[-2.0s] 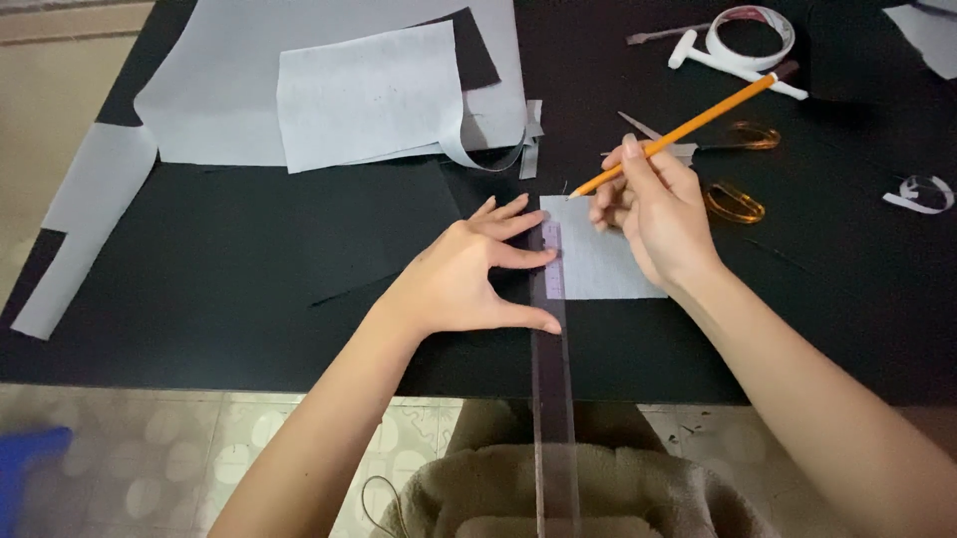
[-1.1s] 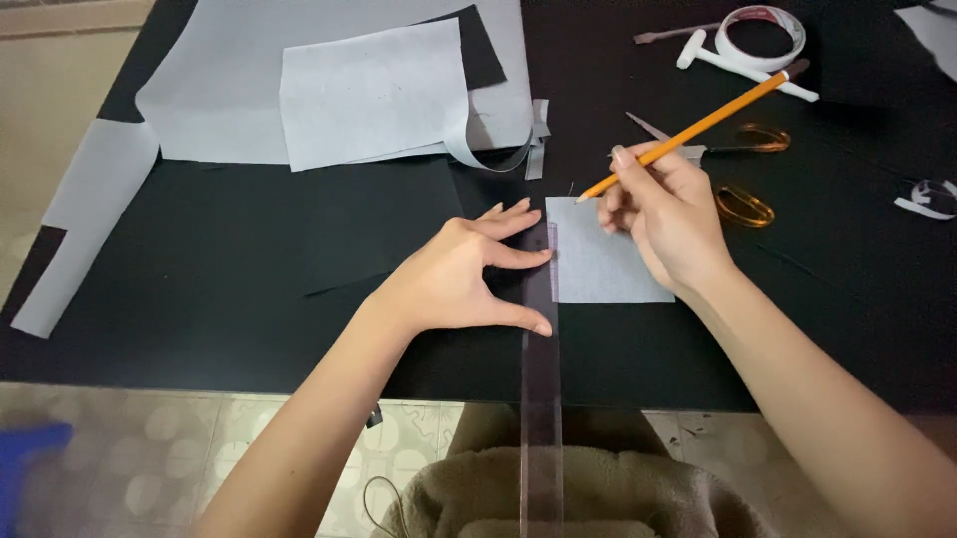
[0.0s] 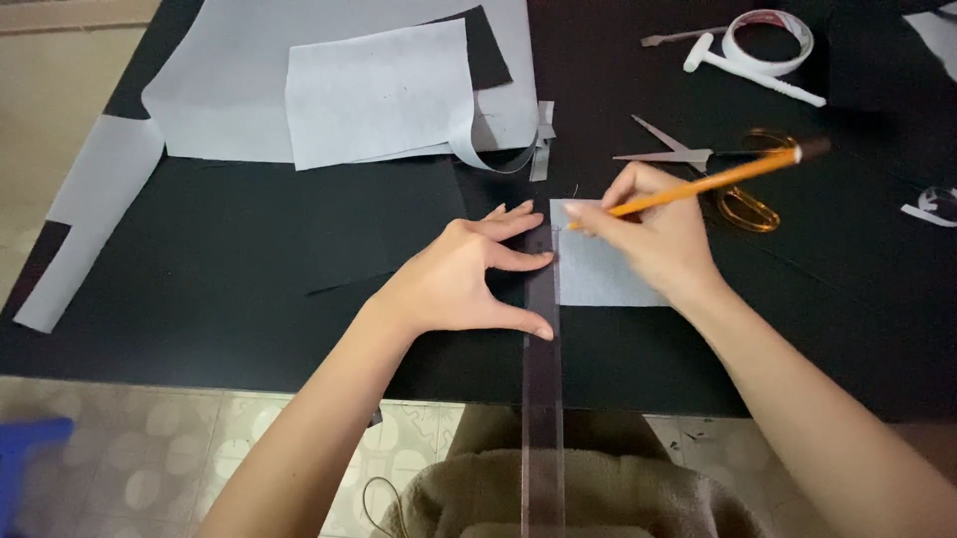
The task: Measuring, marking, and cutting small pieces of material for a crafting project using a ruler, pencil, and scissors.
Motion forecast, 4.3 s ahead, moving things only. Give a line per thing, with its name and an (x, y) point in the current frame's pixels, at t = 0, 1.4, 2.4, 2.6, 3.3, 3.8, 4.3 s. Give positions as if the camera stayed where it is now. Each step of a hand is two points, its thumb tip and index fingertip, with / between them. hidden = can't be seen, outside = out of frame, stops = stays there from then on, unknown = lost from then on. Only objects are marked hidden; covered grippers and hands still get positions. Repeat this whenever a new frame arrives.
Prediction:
orange pencil: (697, 185) (687, 204) (684, 208) (683, 207) (682, 214) stops
right hand: (570, 205)/(596, 210) (577, 203)/(585, 223) stops

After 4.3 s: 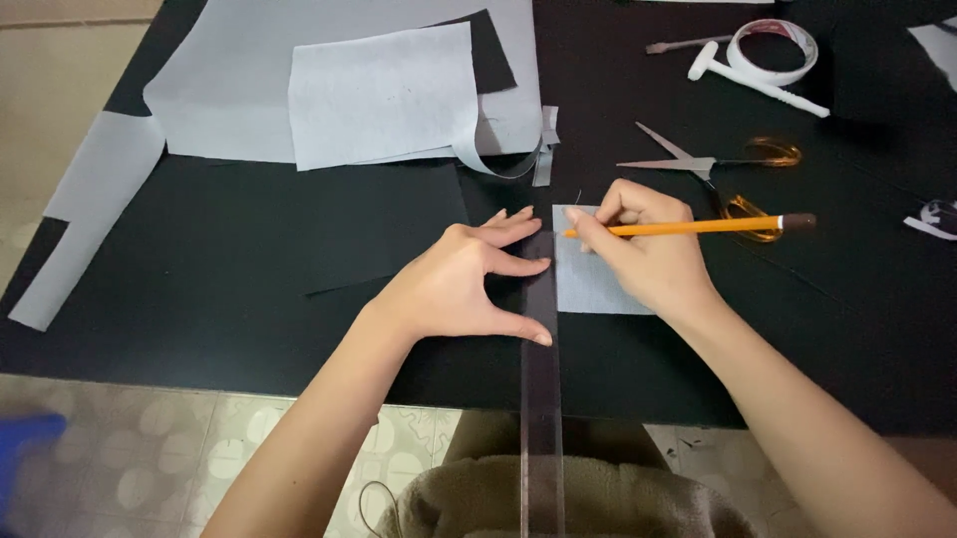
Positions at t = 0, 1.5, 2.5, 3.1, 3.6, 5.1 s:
clear purple ruler: (541, 390) (540, 392) (522, 366) (516, 346) (525, 342) (620, 366)
orange pencil: (688, 227) (659, 177) (647, 334) (706, 300) (696, 279) (706, 265)
small grey fabric rectangle: (609, 265) (609, 265) (591, 262) (609, 248) (586, 260) (602, 246)
long thin grey fabric strip: hidden hidden hidden (831, 191) (855, 192) (925, 193)
left hand: (545, 348)/(552, 267) (544, 347)/(552, 267) (513, 252)/(479, 152) (519, 225)/(511, 165) (530, 226)/(532, 168) (639, 366)/(633, 246)
right hand: (575, 211)/(586, 233) (557, 198)/(588, 234) (609, 286)/(611, 253) (647, 259)/(640, 229) (648, 251)/(612, 232) (655, 239)/(639, 215)

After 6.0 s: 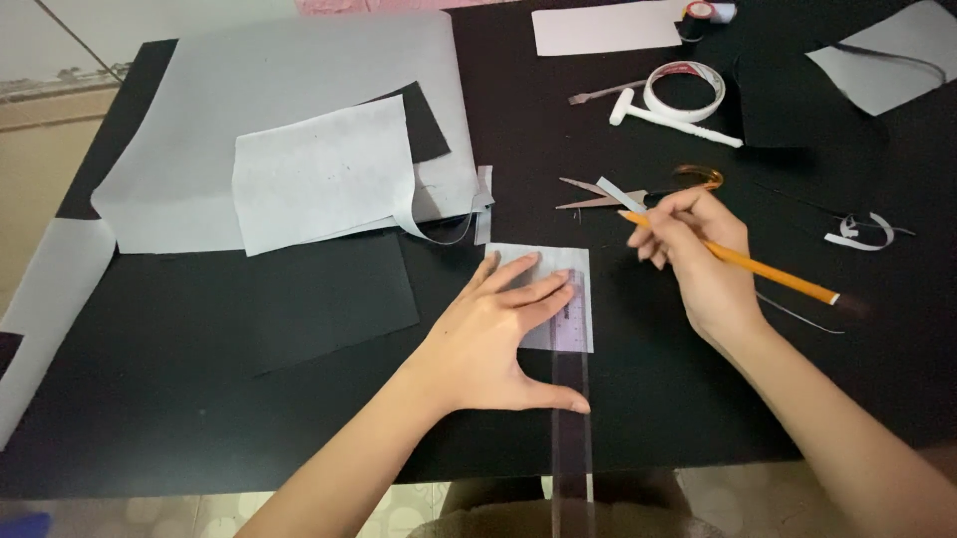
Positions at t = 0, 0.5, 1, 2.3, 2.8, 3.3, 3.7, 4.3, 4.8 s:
clear purple ruler: (571, 418) (570, 416) (570, 416) (570, 400) (561, 403) (556, 402) (556, 402) (562, 403) (565, 405)
orange pencil: (739, 260) (720, 254) (714, 257) (689, 412) (656, 381) (640, 265) (630, 267) (625, 267) (618, 271)
small grey fabric rectangle: (540, 299) (539, 297) (539, 297) (535, 327) (534, 339) stops
left hand: (586, 418)/(572, 294) (586, 415)/(571, 292) (587, 414)/(572, 291) (509, 333)/(450, 264) (549, 376)/(502, 277) (553, 389)/(503, 281) (554, 390)/(504, 282) (563, 387)/(507, 280) (564, 390)/(509, 284)
right hand: (656, 212)/(649, 220) (609, 242)/(626, 273) (610, 247)/(621, 274) (615, 370)/(574, 354) (589, 347)/(566, 327) (544, 254)/(559, 273) (539, 259)/(549, 282) (536, 260)/(550, 282) (526, 261)/(545, 285)

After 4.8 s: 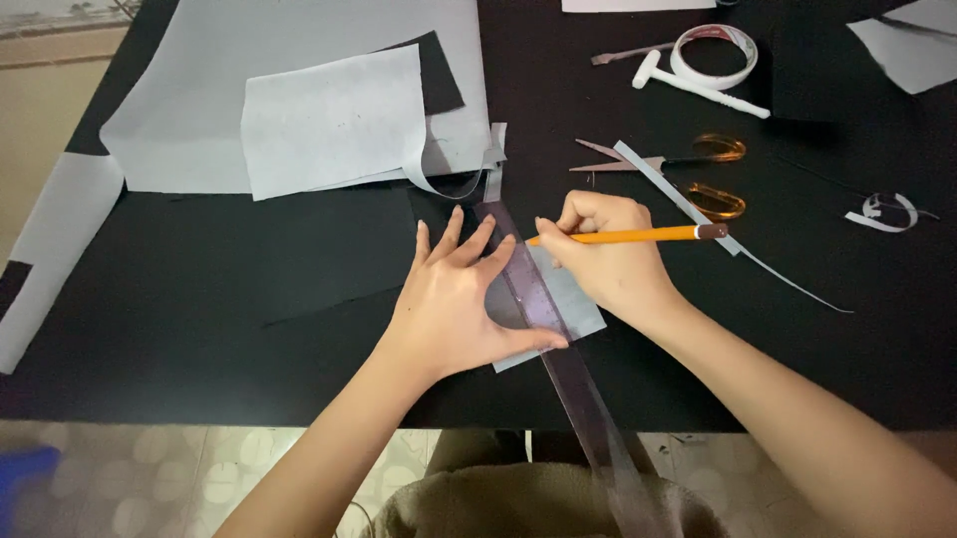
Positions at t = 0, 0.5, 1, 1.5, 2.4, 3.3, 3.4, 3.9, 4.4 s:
orange pencil: (628, 235) (623, 216) (618, 184) (602, 191) (616, 246) (690, 269) (668, 235) (632, 199) (683, 303)
left hand: (564, 350)/(515, 242) (565, 352)/(516, 245) (566, 248)/(468, 304) (565, 295)/(478, 293) (567, 342)/(505, 279) (559, 345)/(500, 288) (559, 343)/(500, 290) (564, 344)/(508, 276) (568, 343)/(503, 280)
right hand: (535, 220)/(552, 246) (533, 215)/(555, 240) (537, 213)/(558, 235) (531, 212)/(547, 235) (542, 233)/(557, 258) (579, 289)/(614, 322) (565, 266)/(601, 297) (539, 210)/(557, 239) (576, 278)/(588, 311)

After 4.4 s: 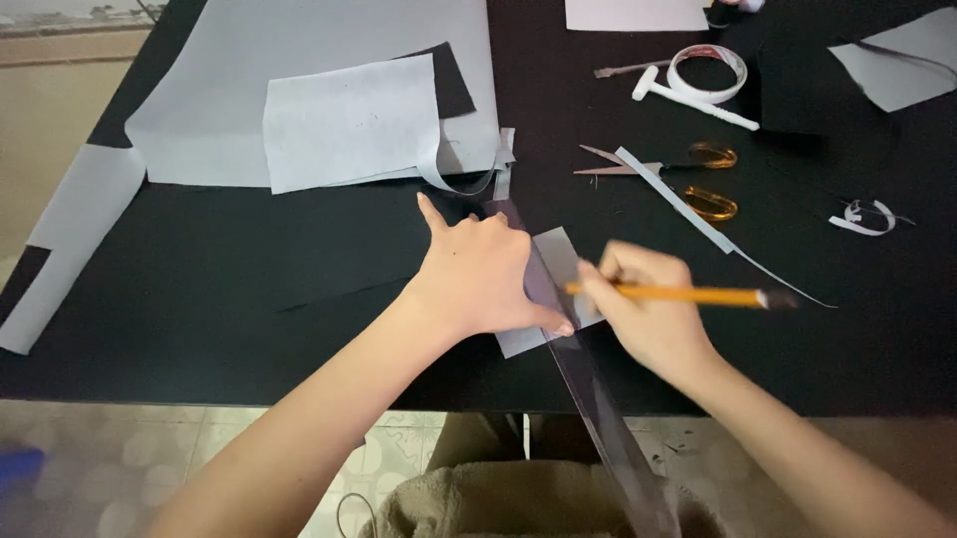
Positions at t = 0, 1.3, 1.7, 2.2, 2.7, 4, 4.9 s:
clear purple ruler: (571, 359) (640, 258) stops
orange pencil: (680, 294) (632, 225) stops
small grey fabric rectangle: (547, 291) (513, 118) (559, 141) (524, 98) (538, 106) (509, 71) (515, 81)
orange-handled scissors: (658, 170) (658, 166) (688, 160) (766, 89) (618, 123) (579, 170) (583, 167)
left hand: (573, 330)/(511, 274) (483, 117)/(489, 120) (541, 118)/(546, 109) (488, 76)/(484, 84) (506, 90)/(500, 95) (545, 93)/(533, 108) (554, 107)/(546, 114)
right hand: (581, 271)/(592, 302) (705, 201)/(690, 151) (737, 183)/(727, 148) (817, 140)/(817, 68) (572, 164)/(587, 152) (561, 212)/(554, 209) (561, 210)/(560, 209)

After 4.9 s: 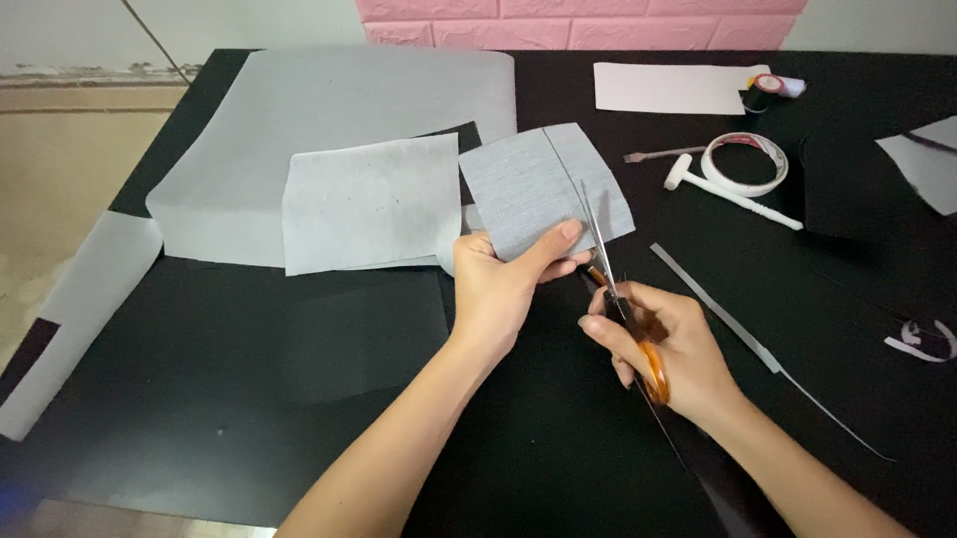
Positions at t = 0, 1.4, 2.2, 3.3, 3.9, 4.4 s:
small grey fabric rectangle: (544, 196) (539, 205) (548, 213) (577, 249) (575, 245) (563, 249)
left hand: (585, 225)/(575, 228) (547, 218)/(504, 239) (571, 208)/(522, 254) (579, 239)/(543, 267) (573, 236)/(538, 272) (569, 202)/(564, 215)

